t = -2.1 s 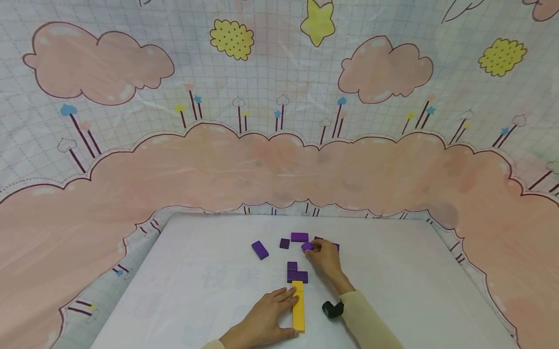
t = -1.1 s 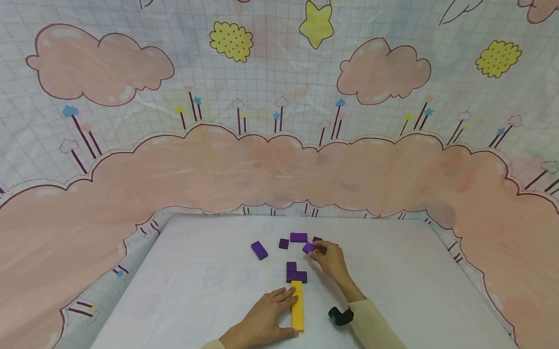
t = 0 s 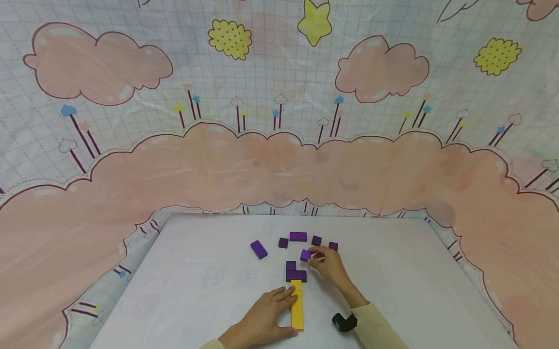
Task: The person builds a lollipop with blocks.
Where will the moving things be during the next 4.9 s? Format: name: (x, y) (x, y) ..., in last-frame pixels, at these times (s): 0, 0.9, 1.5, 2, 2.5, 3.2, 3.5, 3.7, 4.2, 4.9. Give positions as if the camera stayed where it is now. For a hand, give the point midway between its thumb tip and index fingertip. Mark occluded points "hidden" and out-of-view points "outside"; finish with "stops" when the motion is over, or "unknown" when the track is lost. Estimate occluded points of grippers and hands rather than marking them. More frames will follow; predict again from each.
right hand: (303, 256) (300, 257) (299, 260) (298, 261) (299, 260) (300, 257) (307, 252) (311, 250) (321, 247) (333, 243)

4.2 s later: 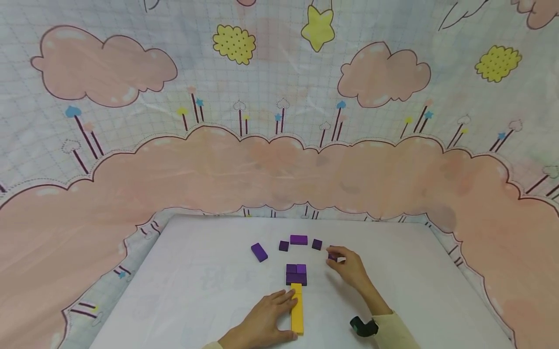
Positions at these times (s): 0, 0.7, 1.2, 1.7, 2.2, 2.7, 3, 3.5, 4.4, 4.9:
dark purple rectangular block: (333, 255) (333, 255) (333, 255) (333, 254) (333, 254) (332, 256) (330, 258) (324, 259) (315, 262) (312, 262)
right hand: (320, 255) (333, 251) (332, 251) (328, 254) (328, 254) (327, 256) (325, 257) (318, 258) (309, 261) (306, 262)

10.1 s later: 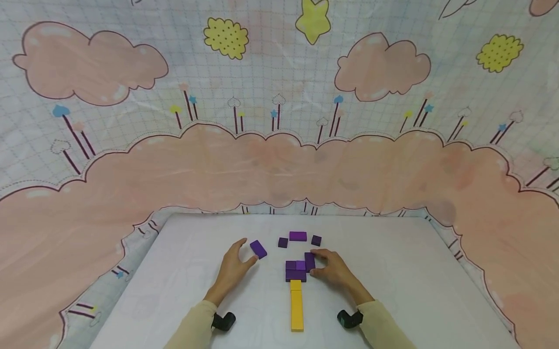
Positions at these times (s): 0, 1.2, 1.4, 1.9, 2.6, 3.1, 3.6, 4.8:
purple rectangular block: (259, 249) (258, 250) (259, 249) (259, 250) (259, 252) (262, 255) (270, 258) (279, 262)
left hand: (246, 247) (250, 250) (251, 250) (251, 250) (252, 253) (256, 256) (264, 259) (272, 261)

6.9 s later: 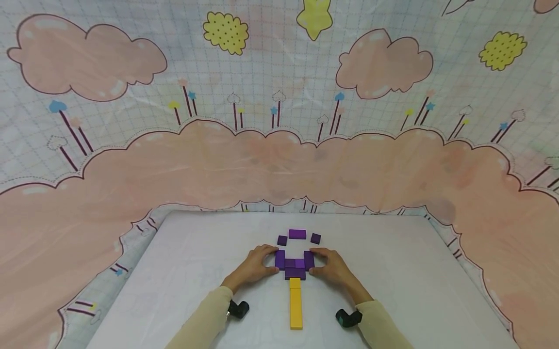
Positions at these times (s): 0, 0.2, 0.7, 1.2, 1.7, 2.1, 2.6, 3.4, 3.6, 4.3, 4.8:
right hand: (303, 260) (303, 260) (307, 258) (308, 245) (297, 240) (289, 237) (283, 238) stops

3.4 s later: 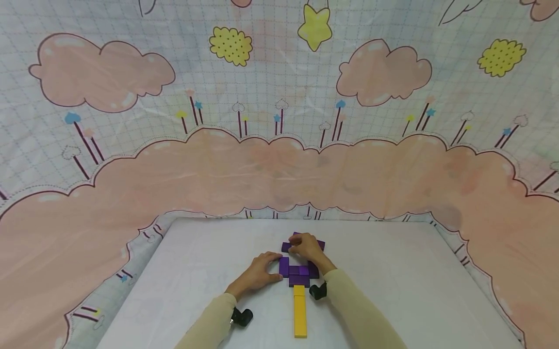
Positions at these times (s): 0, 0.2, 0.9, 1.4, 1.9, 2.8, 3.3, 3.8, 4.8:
small dark purple square block: (286, 247) (286, 247) (287, 246) (290, 244) (294, 245) (295, 254) (296, 258) (296, 260) (296, 263)
right hand: (283, 245) (282, 246) (283, 245) (286, 244) (291, 245) (293, 255) (292, 258) stops

